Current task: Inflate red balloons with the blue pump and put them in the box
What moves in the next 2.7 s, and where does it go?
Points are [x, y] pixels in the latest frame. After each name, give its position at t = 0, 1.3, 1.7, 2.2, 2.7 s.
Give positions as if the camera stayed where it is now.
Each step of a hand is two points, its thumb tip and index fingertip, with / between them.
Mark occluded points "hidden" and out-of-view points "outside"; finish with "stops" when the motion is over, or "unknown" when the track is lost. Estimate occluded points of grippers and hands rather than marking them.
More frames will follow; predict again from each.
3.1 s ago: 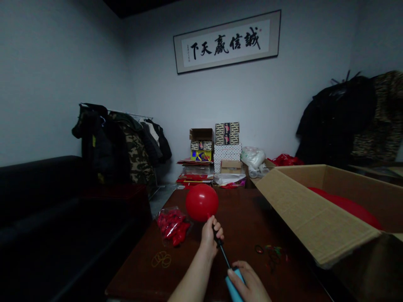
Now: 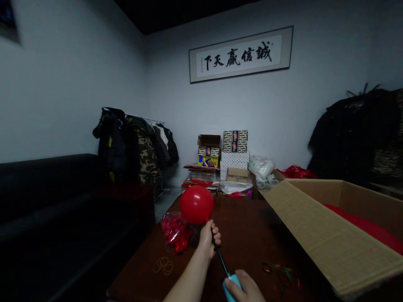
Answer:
red balloon: [197, 205] [197, 210] [202, 209] [195, 225] [211, 218]
blue hand pump: [231, 284] outside [220, 299] outside outside
left hand: [214, 219]/[212, 227] [209, 222]/[207, 229] [209, 229]/[207, 238] [213, 238]/[212, 246] [215, 234]/[213, 241]
right hand: [226, 274]/[227, 282] outside [209, 264]/[214, 271] outside outside

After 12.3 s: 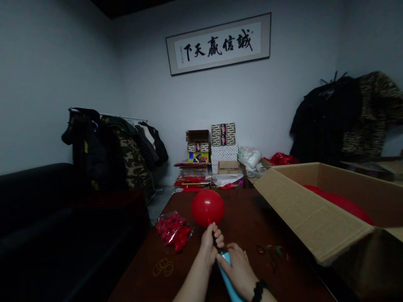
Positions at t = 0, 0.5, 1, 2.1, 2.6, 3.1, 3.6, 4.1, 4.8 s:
red balloon: [208, 208] [199, 203] [191, 206] [183, 203] [186, 203] [197, 205] [189, 210] [197, 205] [198, 221]
blue hand pump: [229, 275] [230, 276] [238, 286] [236, 289] [235, 284] [225, 273] [240, 296] [245, 294] [233, 286]
left hand: [216, 222]/[214, 231] [210, 215]/[208, 223] [204, 213]/[203, 219] [200, 209]/[198, 217] [203, 211]/[201, 219] [210, 218]/[209, 227] [204, 217]/[202, 225] [212, 218]/[211, 226] [216, 230]/[216, 237]
right hand: [220, 254]/[223, 252] [223, 278]/[232, 264] [232, 286]/[234, 274] [231, 296]/[234, 275] [228, 275]/[231, 271] [215, 251]/[217, 252] unknown

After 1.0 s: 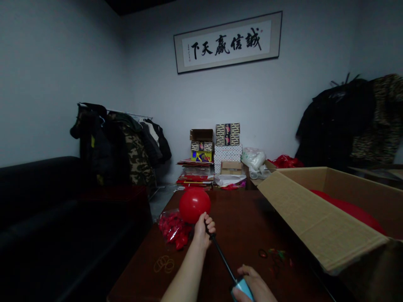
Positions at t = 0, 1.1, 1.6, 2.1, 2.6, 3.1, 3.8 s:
red balloon: [195, 205] [187, 202] [189, 202] [200, 204] [192, 209] [200, 204] [201, 220]
blue hand pump: [240, 289] [238, 292] [238, 287] [227, 274] [242, 300] [247, 297] [235, 288]
left hand: [208, 212]/[206, 219] [203, 208]/[201, 217] [206, 211]/[204, 219] [213, 218]/[212, 227] [207, 217]/[205, 224] [215, 218]/[213, 226] [219, 231]/[218, 238]
right hand: [234, 288]/[236, 277] [232, 298]/[236, 277] [231, 277]/[233, 273] [218, 252]/[220, 253] unknown

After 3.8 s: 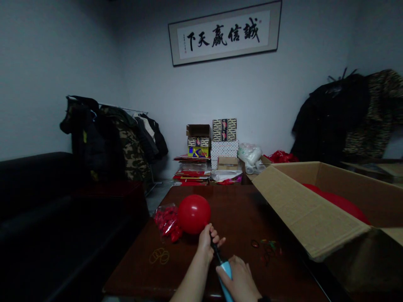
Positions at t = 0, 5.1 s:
blue hand pump: [225, 277] [216, 272]
left hand: [212, 224]/[211, 230] [209, 239]/[210, 244]
right hand: [221, 268]/[227, 262] [214, 269]/[220, 269]

